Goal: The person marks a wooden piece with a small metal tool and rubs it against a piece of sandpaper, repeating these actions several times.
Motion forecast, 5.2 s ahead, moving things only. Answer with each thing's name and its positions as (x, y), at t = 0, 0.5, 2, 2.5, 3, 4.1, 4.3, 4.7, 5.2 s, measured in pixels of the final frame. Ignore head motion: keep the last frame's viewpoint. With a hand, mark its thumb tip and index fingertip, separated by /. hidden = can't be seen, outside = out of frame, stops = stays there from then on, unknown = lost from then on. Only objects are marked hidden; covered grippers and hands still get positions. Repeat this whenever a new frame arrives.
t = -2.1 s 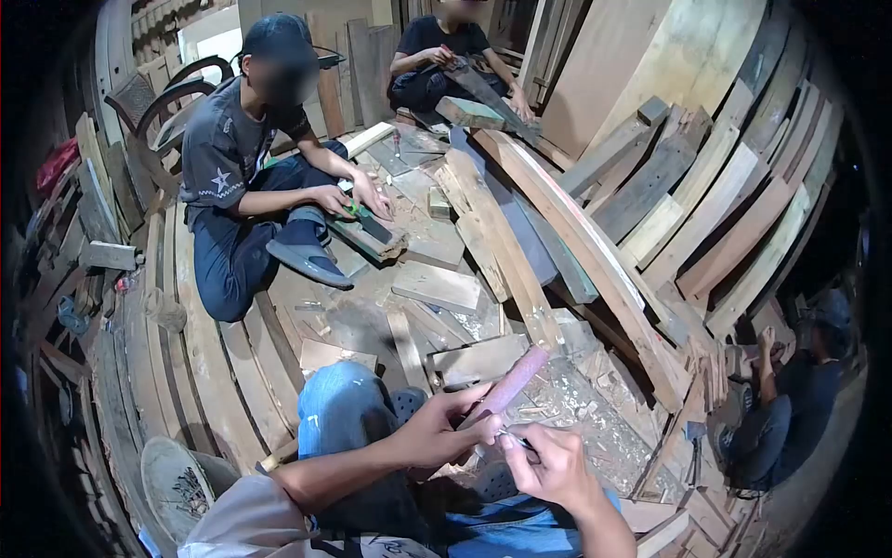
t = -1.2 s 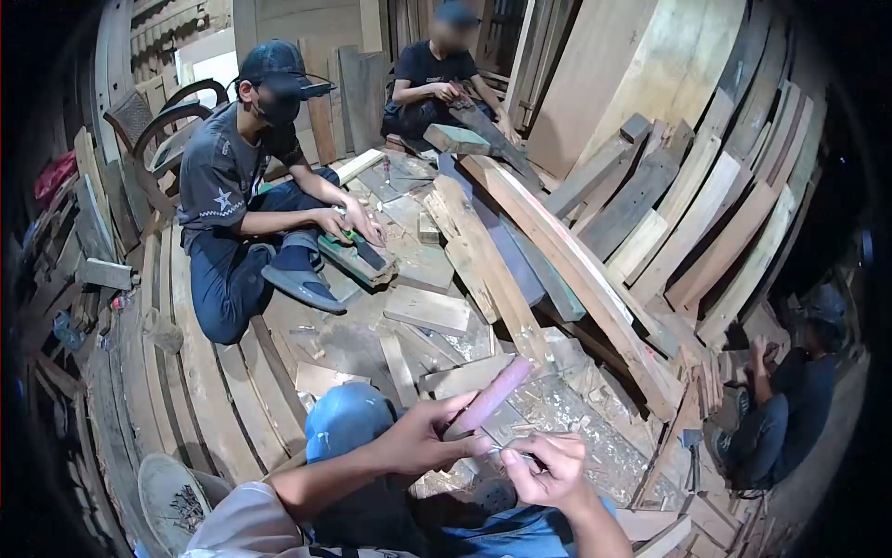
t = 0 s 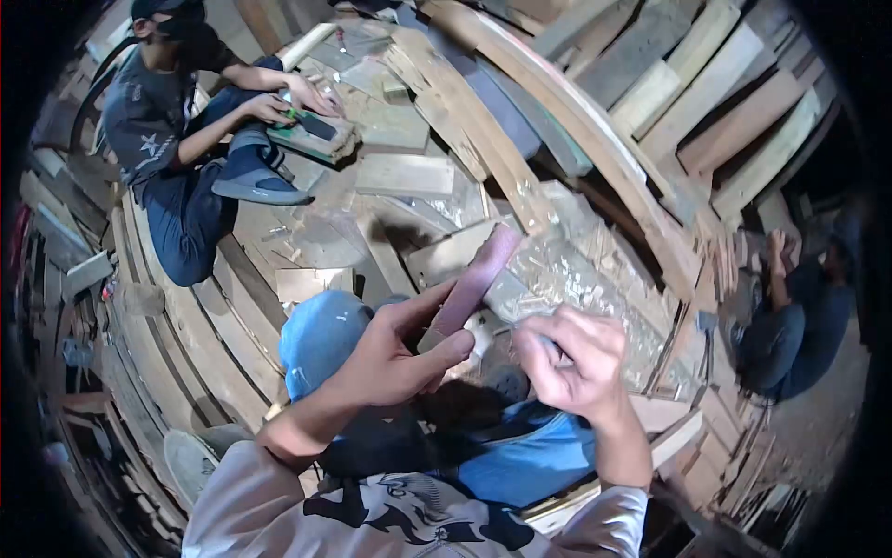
pink sandpaper-covered wooden block: (471, 287) (483, 301) (486, 307) (482, 316) (484, 317) (471, 306) (470, 307) (471, 301) (467, 297)
small metal carving tool: (537, 340) (513, 322) (519, 306) (507, 324) (507, 321) (486, 335) (483, 338) (477, 340) (498, 314)
left hand: (476, 342)/(475, 282) (474, 353)/(468, 293) (467, 357)/(462, 305) (467, 365)/(469, 308) (469, 367)/(472, 314) (447, 369)/(453, 303) (446, 370)/(450, 306) (444, 366)/(447, 302) (459, 361)/(474, 297)
right hand: (523, 332)/(529, 327) (509, 319)/(518, 322) (516, 311)/(526, 316) (512, 320)/(522, 325) (508, 328)/(521, 334) (483, 342)/(490, 335) (474, 355)/(477, 351) (474, 348)/(483, 342) (485, 331)/(502, 340)

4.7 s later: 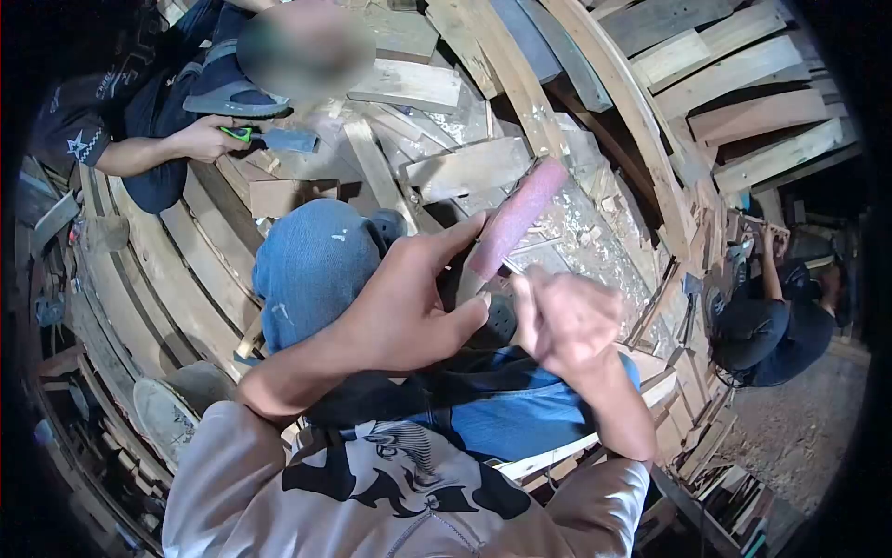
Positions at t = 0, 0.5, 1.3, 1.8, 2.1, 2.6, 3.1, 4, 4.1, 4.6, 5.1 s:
pink sandpaper-covered wooden block: (511, 226) (516, 220) (531, 234) (525, 229) (531, 228) (535, 237) (532, 231) (544, 228) stops
small metal carving tool: (517, 275) (546, 245) (512, 284) (533, 263) (554, 242) (523, 273) (507, 278) (544, 260) (558, 254) (545, 264) (525, 273)
left hand: (475, 304)/(478, 223) (499, 299)/(522, 221) (507, 316)/(536, 236) (499, 309)/(522, 228) (499, 307)/(509, 237) (501, 302)/(517, 219) (495, 301)/(507, 220) (512, 267)/(521, 232) (508, 267)/(518, 235) (503, 272)/(516, 235) (505, 271)/(527, 242)
right hand: (511, 283)/(527, 278) (528, 265)/(549, 277) (515, 292)/(535, 311) (533, 269)/(549, 291) (553, 264)/(558, 260) (526, 281)/(541, 282) (509, 288)/(525, 292) (544, 265)/(556, 269) (554, 260)/(571, 263) (545, 269)/(561, 285) (526, 281)/(543, 291)

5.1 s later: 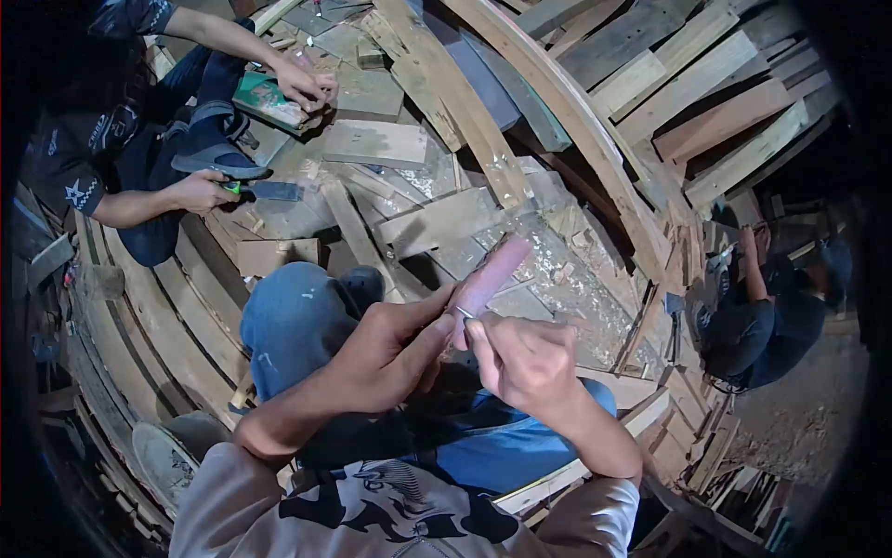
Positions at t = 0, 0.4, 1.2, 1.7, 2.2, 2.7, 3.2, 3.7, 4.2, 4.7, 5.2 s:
small metal carving tool: (471, 319) (492, 307) (511, 284) (482, 318) (487, 312) (511, 281) (514, 281) (494, 301) (494, 304) (539, 259) (537, 291)
right hand: (473, 326)/(488, 334) (492, 310)/(505, 324) (503, 302)/(514, 295) (483, 323)/(494, 316) (487, 317)/(497, 312) (502, 306)/(511, 308) (510, 292)/(520, 291) (506, 298)/(516, 315) (500, 304)/(510, 318) (542, 272)/(549, 287) (536, 293)/(536, 297)

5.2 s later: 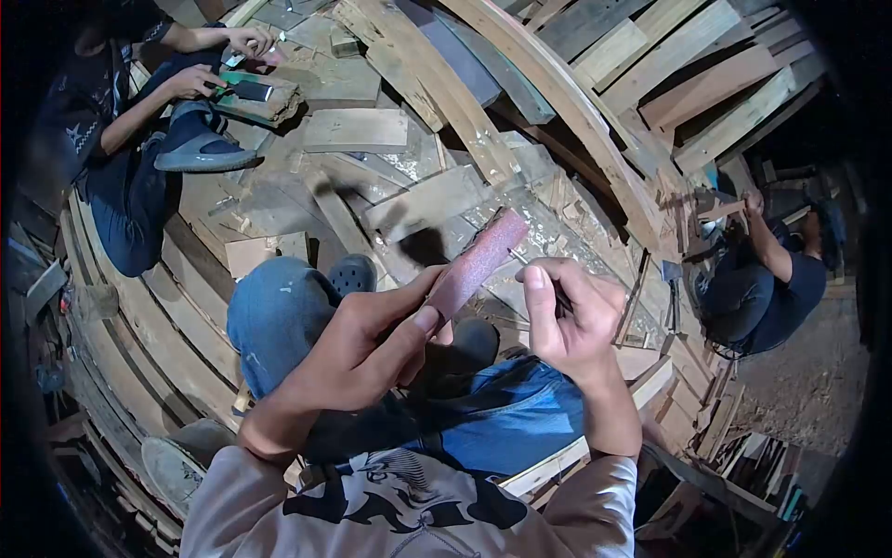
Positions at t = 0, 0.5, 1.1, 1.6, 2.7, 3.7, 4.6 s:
small metal carving tool: (528, 264) (524, 269) (519, 269) (496, 290) (457, 316) (515, 261) (480, 294)
left hand: (428, 312)/(456, 265) (427, 318)/(453, 268) (429, 313)/(453, 267) (431, 313)/(456, 266) (430, 307)/(456, 290) (431, 313)/(455, 301) (424, 312)/(451, 274)
right hand: (527, 266)/(528, 270) (518, 270)/(522, 268) (519, 273)/(524, 261) (498, 300)/(503, 275) (479, 322)/(476, 301) (519, 285)/(521, 245) (495, 316)/(489, 276)

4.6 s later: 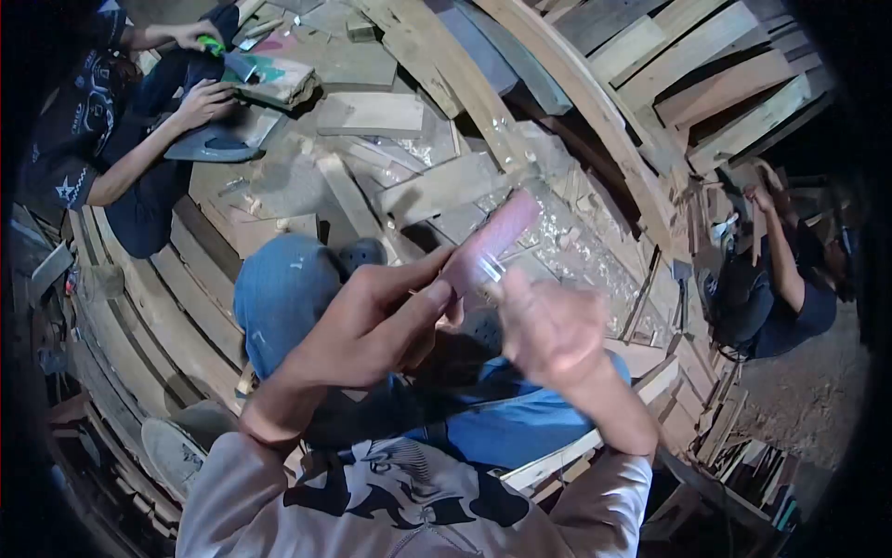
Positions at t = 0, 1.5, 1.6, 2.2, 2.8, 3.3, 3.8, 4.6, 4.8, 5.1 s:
pink sandpaper-covered wooden block: (488, 247) (481, 238) (466, 235) (465, 224) (466, 227) (470, 229) (461, 223) (490, 240) stops
small metal carving tool: (498, 275) (557, 270) (547, 277) (496, 308) (492, 311) (498, 310) (492, 317) (494, 306) stops
left hand: (440, 291)/(468, 254) (457, 297)/(467, 237) (457, 293)/(457, 229) (460, 283)/(457, 220) (461, 284)/(458, 222) (469, 290)/(461, 223) (459, 284)/(450, 220) (441, 280)/(471, 240) stops
right hand: (511, 299)/(509, 256) (546, 271)/(559, 250) (536, 280)/(549, 256) (491, 317)/(497, 285) (492, 321)/(495, 290) (494, 317)/(500, 287) (490, 325)/(492, 296) (489, 316)/(492, 285) stops

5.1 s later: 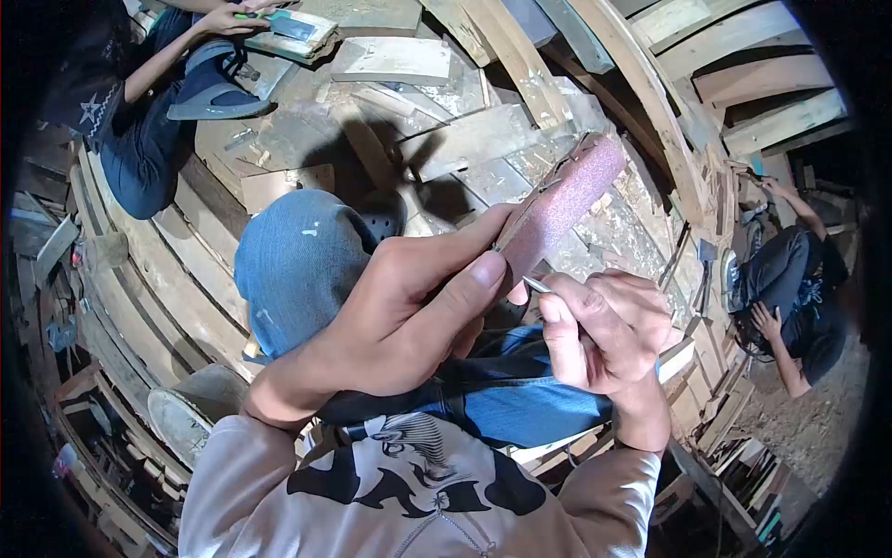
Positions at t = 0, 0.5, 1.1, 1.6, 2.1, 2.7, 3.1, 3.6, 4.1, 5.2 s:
small metal carving tool: (545, 290) (546, 288) (557, 282) (565, 276) (602, 251) (550, 277) (604, 230) (577, 264) (569, 254) (542, 285)
left hand: (495, 259)/(518, 209) (496, 263)/(520, 209) (504, 269)/(531, 239) (511, 282)/(521, 198) (526, 302)/(531, 211) (516, 291)/(531, 233) (519, 288)/(531, 217) (519, 294)/(535, 223) (513, 294)/(527, 212) (515, 291)/(524, 199)
right hand: (540, 300)/(546, 274) (540, 295)/(548, 288) (548, 282)/(570, 292) (556, 280)/(586, 303) (596, 257)/(607, 288) (555, 286)/(568, 300) (599, 249)/(604, 270) (576, 272)/(583, 293) (566, 267)/(588, 296) (553, 296)/(552, 302)

